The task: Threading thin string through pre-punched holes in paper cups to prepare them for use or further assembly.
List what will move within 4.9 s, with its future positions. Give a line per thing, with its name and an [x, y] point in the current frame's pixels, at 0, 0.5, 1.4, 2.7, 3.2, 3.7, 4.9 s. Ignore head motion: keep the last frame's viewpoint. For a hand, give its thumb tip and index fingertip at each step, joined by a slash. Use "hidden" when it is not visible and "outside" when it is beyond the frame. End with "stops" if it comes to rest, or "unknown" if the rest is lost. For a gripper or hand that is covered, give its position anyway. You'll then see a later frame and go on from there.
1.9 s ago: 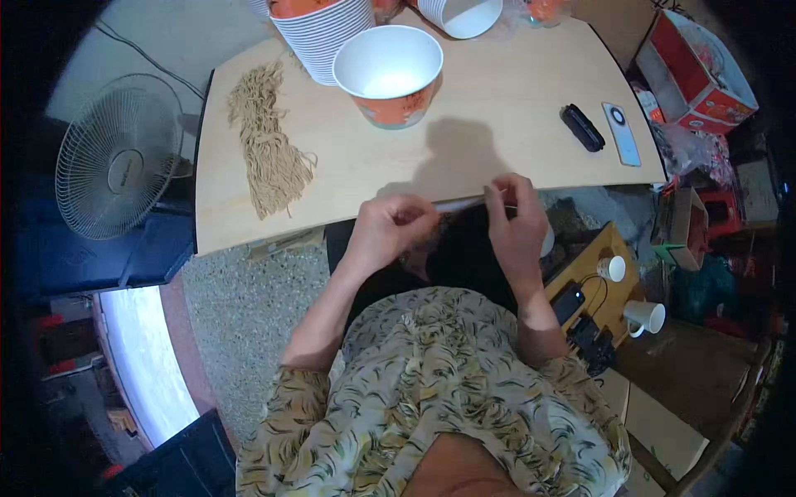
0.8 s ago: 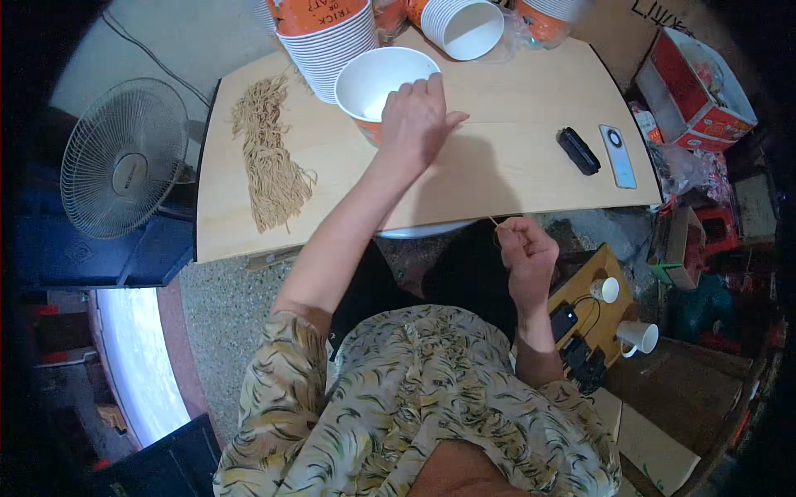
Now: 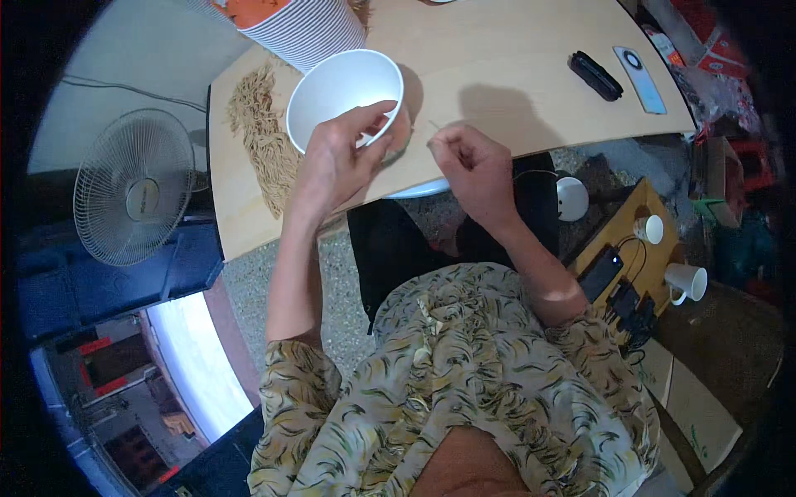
orange paper cup with white interior: [348, 103] [349, 101] [351, 96] [344, 129] [346, 125] [340, 130] [335, 131]
thin tan string: [438, 128] [410, 132] [409, 109] [421, 91] [447, 106] [437, 104] [436, 111]
left hand: [390, 136]/[391, 109] [380, 121]/[390, 107] [398, 119]/[403, 110] [419, 104]/[423, 102] [429, 108]/[433, 118] [421, 114]/[428, 117] [424, 111]/[423, 126]
right hand: [435, 145]/[438, 144] [419, 138]/[420, 137] [409, 120]/[407, 106] [425, 92]/[424, 88] [462, 96]/[441, 69] [460, 103]/[441, 78] [454, 112]/[432, 84]

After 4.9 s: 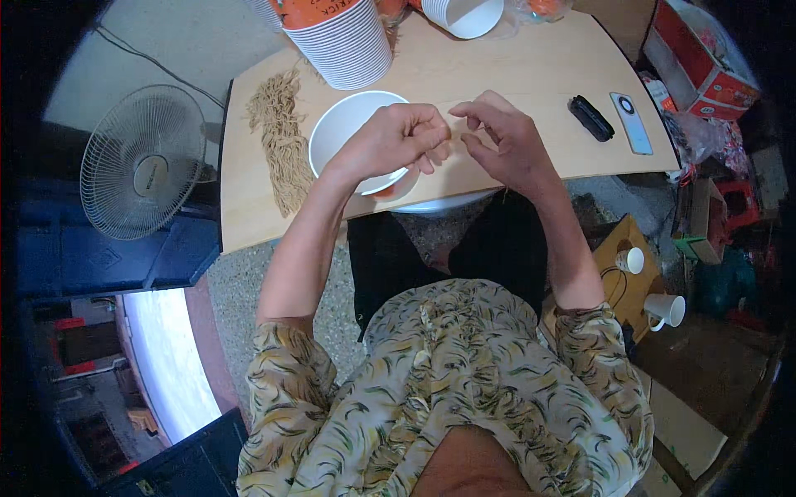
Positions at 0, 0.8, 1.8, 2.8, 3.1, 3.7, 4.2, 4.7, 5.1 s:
thin tan string: [455, 134] hidden [437, 130] [433, 125] [430, 127] [428, 131] [433, 136] [433, 130] [428, 129]
left hand: [446, 133]/[442, 146] [438, 135]/[437, 146] [433, 129]/[436, 145] [418, 135]/[422, 119] [417, 135]/[419, 129] [420, 137]/[420, 135] [424, 142]/[421, 135] [418, 132]/[423, 132] [419, 132]/[423, 133]
right hand: [470, 137]/[456, 111] [456, 137]/[454, 126] [454, 132]/[452, 121] [433, 132]/[438, 126] [431, 137]/[436, 129] [432, 135]/[434, 135] [439, 133]/[436, 141] [451, 120]/[439, 130] [431, 136]/[430, 132]

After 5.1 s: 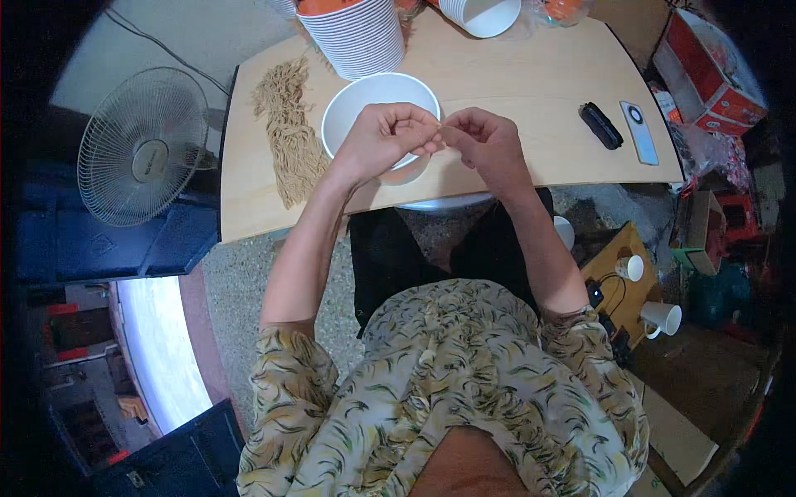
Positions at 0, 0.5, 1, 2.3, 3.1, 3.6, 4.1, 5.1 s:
orange paper cup with white interior: [379, 123] [380, 122] [379, 124] [380, 123] [382, 123] [375, 123] [371, 123] [359, 122]
thin tan string: [443, 125] [444, 129] [445, 128] [447, 133] [451, 128] [453, 127] [477, 139] [497, 112]
left hand: [434, 128]/[438, 130] [435, 135]/[438, 130] [435, 132]/[438, 129] [434, 132]/[432, 130] [433, 137]/[442, 125] [441, 134]/[445, 133] [432, 151]/[434, 139] [381, 167]/[379, 152]
right hand: [445, 133]/[444, 128] [448, 130]/[450, 135] [448, 123]/[443, 124] [453, 123]/[446, 127] [456, 117]/[453, 118] [464, 125]/[466, 126] [499, 139]/[501, 143] [564, 147]/[541, 121]

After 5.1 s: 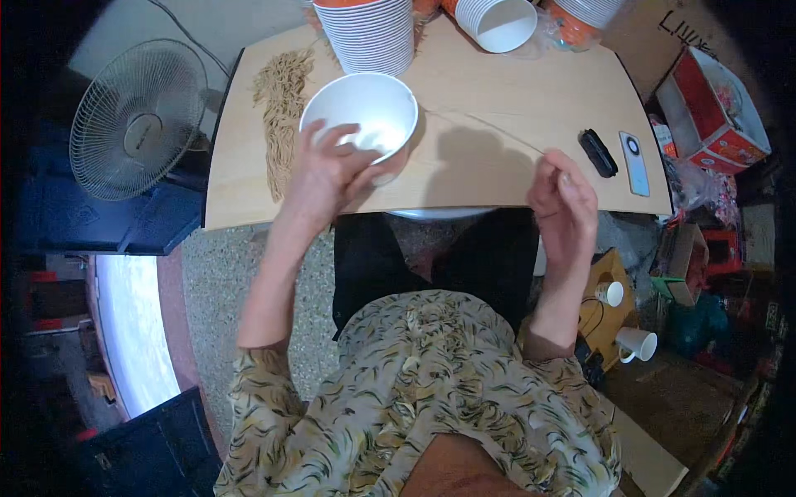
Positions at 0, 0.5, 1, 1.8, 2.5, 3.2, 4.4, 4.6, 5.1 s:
orange paper cup with white interior: [362, 123] [387, 121] [387, 121] [387, 121] [368, 123] [371, 122] [375, 123] [376, 123] [367, 120]
thin tan string: [504, 132] [471, 112] [444, 230] [423, 240] [401, 120] [392, 132] [404, 139] [406, 143] [429, 135]
left hand: [379, 171]/[378, 156] [471, 192]/[473, 184] [428, 248]/[428, 239] [402, 242]/[402, 242] [348, 146]/[355, 133] [366, 141]/[374, 112] [379, 149]/[388, 125] [383, 152]/[394, 128] [379, 165]/[389, 141]
right hand: [566, 175]/[545, 146] [527, 150]/[499, 115] [480, 170]/[482, 139] [440, 241]/[442, 237] [409, 123]/[415, 117] [399, 140]/[406, 138] [414, 148]/[421, 156] [413, 149]/[417, 156] [438, 143]/[439, 144]

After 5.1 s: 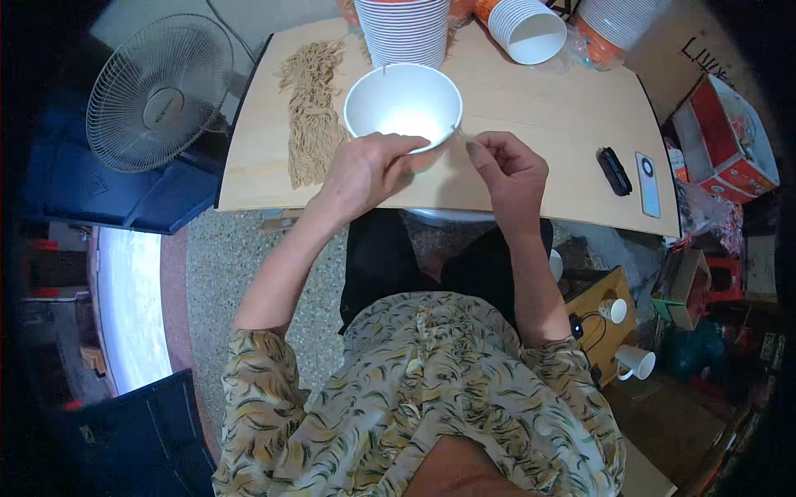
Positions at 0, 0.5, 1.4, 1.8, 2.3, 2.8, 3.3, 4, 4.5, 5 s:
orange paper cup with white interior: [404, 114] [405, 110] [412, 114] [411, 114] [413, 115] [411, 119] [409, 118] [416, 122] stops
thin tan string: [464, 137] [461, 151] [473, 148] [464, 148] [431, 159] [468, 113] [428, 99] [429, 98] [434, 100] [437, 104]
left hand: [411, 161]/[423, 138] [440, 154]/[445, 147] [412, 157]/[424, 137] [412, 157]/[424, 138] [417, 162]/[429, 146] [419, 154]/[417, 147] [422, 127]/[422, 116] [425, 118]/[441, 125] [432, 121]/[434, 127] [441, 134]/[444, 137]
right hand: [472, 145]/[473, 146] [467, 161]/[466, 161] [443, 176]/[455, 174] [440, 171]/[449, 169] [437, 162]/[444, 164] [504, 111]/[506, 108] [447, 120]/[443, 103] [462, 92]/[448, 86] [448, 127]/[441, 133] [455, 137]/[458, 138]

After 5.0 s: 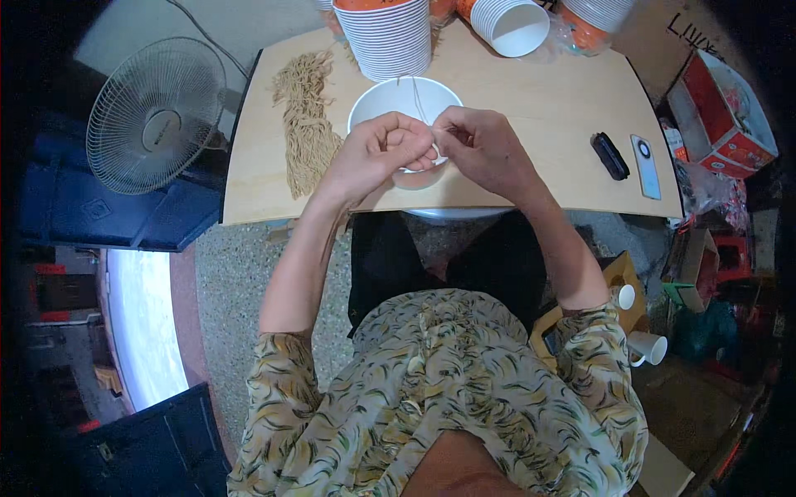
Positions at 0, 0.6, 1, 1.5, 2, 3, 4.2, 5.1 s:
thin tan string: [419, 106] [425, 120] [431, 117] [424, 109] [434, 105] [428, 114] stops
left hand: [425, 135]/[429, 137] [418, 145]/[421, 145] [411, 149]/[416, 148] [408, 152]/[410, 141] [403, 151]/[405, 143] [402, 141]/[404, 136] [414, 145]/[418, 140] [411, 151]/[410, 142]
right hand: [440, 136]/[443, 137] [447, 141]/[443, 139] [437, 129]/[435, 134] [421, 128]/[422, 137] [417, 131]/[420, 140] [420, 146]/[426, 144] [435, 122]/[429, 122] [425, 144]/[425, 144]

